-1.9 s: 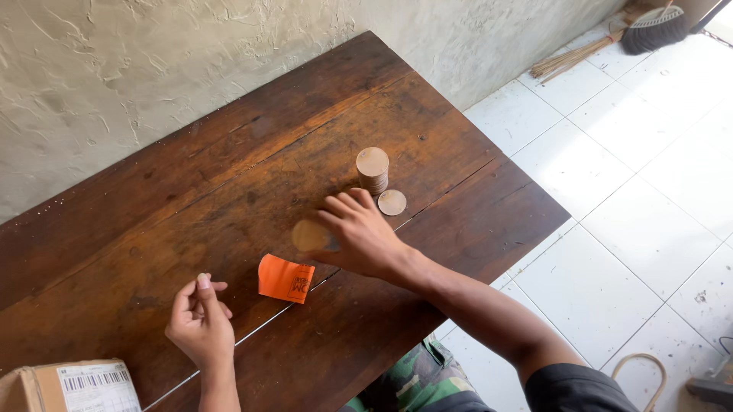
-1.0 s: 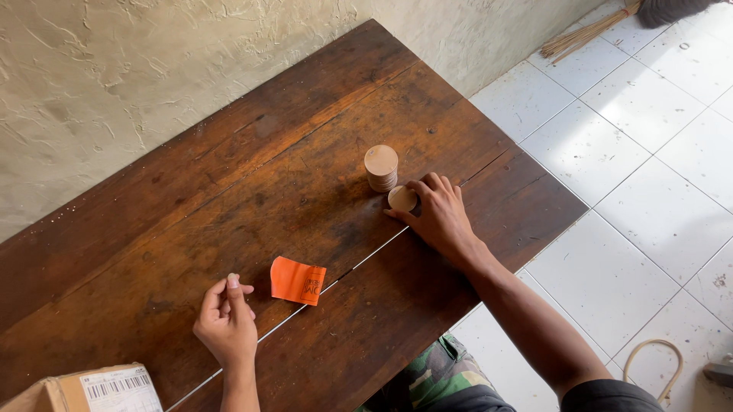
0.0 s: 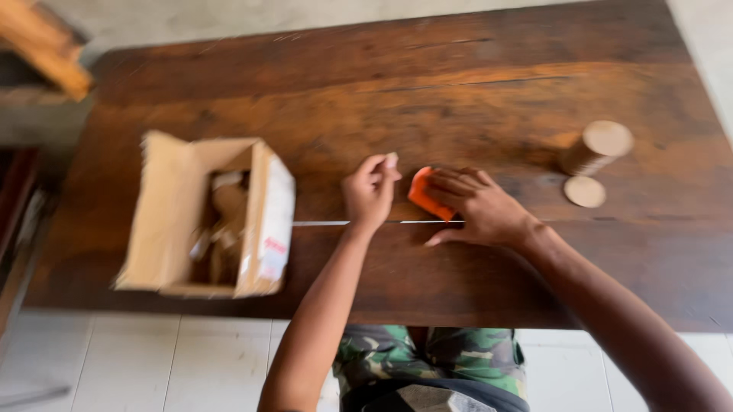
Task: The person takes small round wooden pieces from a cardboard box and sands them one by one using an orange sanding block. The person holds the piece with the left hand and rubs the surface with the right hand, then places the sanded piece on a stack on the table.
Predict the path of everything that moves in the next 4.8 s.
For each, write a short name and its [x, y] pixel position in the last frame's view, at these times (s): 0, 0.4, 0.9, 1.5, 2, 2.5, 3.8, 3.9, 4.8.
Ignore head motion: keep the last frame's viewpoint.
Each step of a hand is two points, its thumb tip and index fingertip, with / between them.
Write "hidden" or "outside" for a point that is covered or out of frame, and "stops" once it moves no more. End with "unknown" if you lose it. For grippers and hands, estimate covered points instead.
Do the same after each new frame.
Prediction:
orange sandpaper: [428, 195] [424, 199] [419, 201] [419, 202] [419, 200] [425, 191] [440, 185] [445, 179] [444, 179]
round wooden disc: hidden hidden hidden hidden [206, 198] [398, 218] [437, 164] stops
left hand: [390, 161]/[393, 159] [411, 230]/[411, 213] [198, 227]/[208, 198] [198, 214]/[217, 215] [205, 199]/[200, 222] [386, 224]/[392, 215] [431, 172]/[428, 170] stops
right hand: [428, 246]/[428, 191] [425, 220]/[412, 196] [421, 218]/[412, 198] [421, 219]/[413, 199] [422, 217]/[414, 198] [429, 210]/[424, 193] [450, 206]/[430, 188] [453, 202]/[435, 181] [455, 209]/[434, 184]

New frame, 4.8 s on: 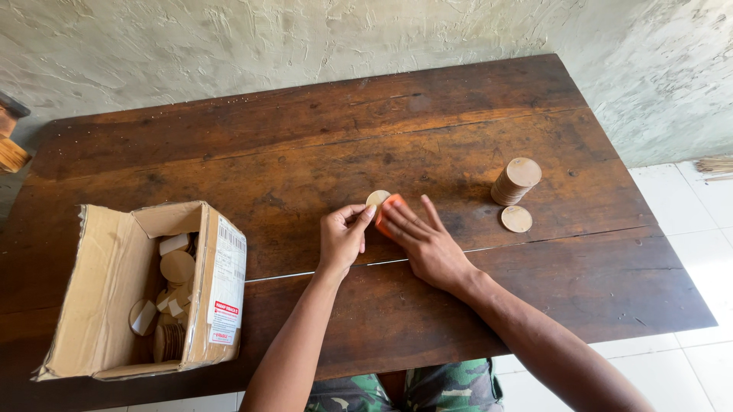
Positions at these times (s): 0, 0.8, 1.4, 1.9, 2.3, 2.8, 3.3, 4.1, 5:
orange sandpaper: [387, 213] [383, 216] [380, 221] [393, 207] [395, 206] [378, 232] [391, 210] [389, 213] [383, 224]
right hand: [400, 240]/[377, 219] [402, 242]/[374, 222] [400, 244]/[370, 230] [410, 235]/[384, 212] [410, 234]/[386, 211] [398, 247]/[372, 236] [407, 234]/[383, 214] [407, 237]/[381, 218] [398, 243]/[375, 227]

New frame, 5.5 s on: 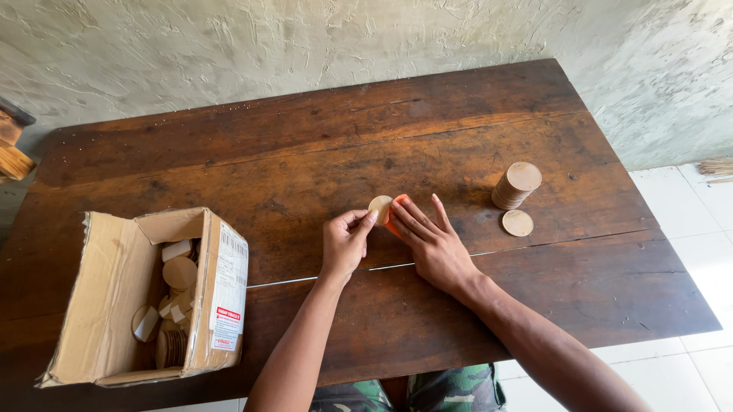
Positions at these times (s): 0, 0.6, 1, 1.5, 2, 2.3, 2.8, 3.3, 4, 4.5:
orange sandpaper: [396, 213] [379, 234] [389, 217] [384, 227] [380, 234] [379, 235] [389, 217] [385, 226] [384, 229] [381, 234]
right hand: [412, 238]/[388, 216] [401, 249]/[374, 233] [405, 242]/[384, 221] [403, 249]/[379, 232] [401, 250]/[374, 235] [401, 251]/[374, 237] [408, 240]/[384, 222] [402, 247]/[379, 230] [402, 247]/[377, 232] [399, 249]/[375, 235]

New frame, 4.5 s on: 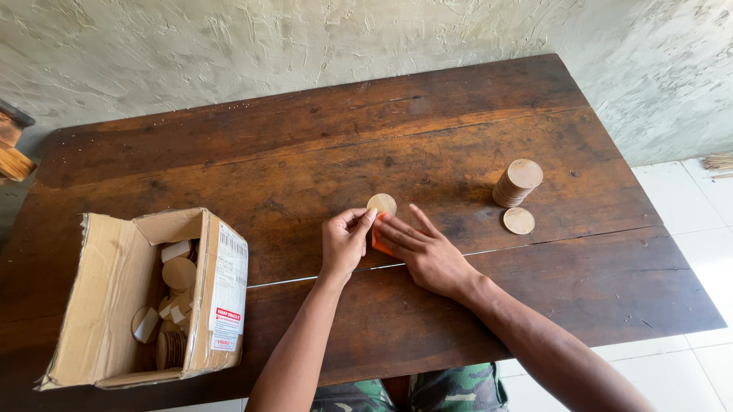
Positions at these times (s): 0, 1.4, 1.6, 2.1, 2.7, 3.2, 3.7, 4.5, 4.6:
orange sandpaper: [380, 233] [376, 239] [391, 216] [377, 238] [385, 224] [379, 239] [389, 218] [382, 229] [378, 242]
right hand: [398, 249]/[375, 235] [396, 254]/[372, 245] [406, 238]/[384, 221] [397, 255]/[372, 244] [403, 246]/[379, 233] [402, 255]/[375, 244] [408, 241]/[382, 223] [403, 248]/[378, 238] [398, 257]/[375, 249]

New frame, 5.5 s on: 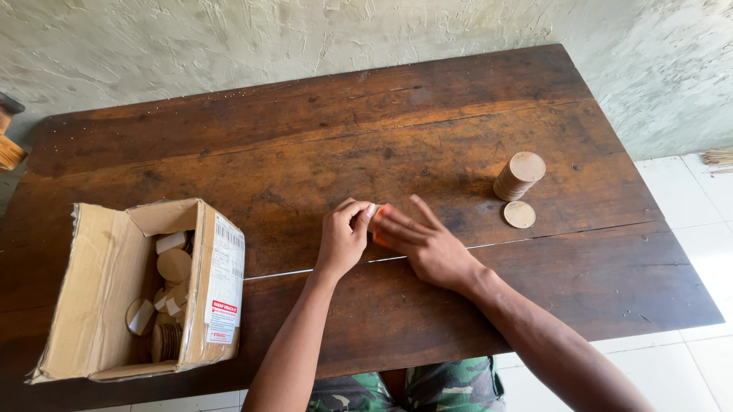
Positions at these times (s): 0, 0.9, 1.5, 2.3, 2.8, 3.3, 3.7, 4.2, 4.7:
orange sandpaper: [380, 223] [386, 217] [383, 221] [378, 233] [382, 223] [376, 239] [377, 234] [381, 225] [377, 237]

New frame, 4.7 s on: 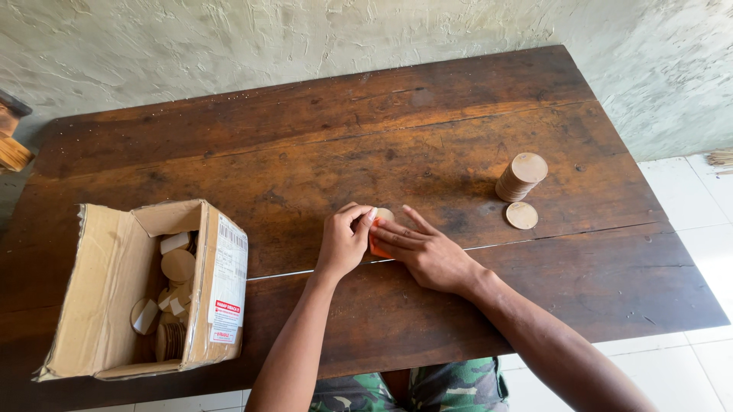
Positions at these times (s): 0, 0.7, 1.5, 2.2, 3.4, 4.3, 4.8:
orange sandpaper: [378, 238] [382, 225] [382, 228] [377, 236] [379, 231] [383, 224] [383, 220]
left hand: [373, 210]/[380, 218] [372, 208]/[379, 216] [366, 204]/[374, 209] [363, 204]/[370, 208] [370, 207]/[378, 208] [360, 203]/[370, 205] [360, 203]/[368, 203]
right hand: [397, 252]/[374, 241] [401, 243]/[378, 229] [404, 244]/[378, 233] [399, 251]/[375, 241] [400, 247]/[375, 239] [401, 243]/[378, 230] [403, 239]/[377, 224]

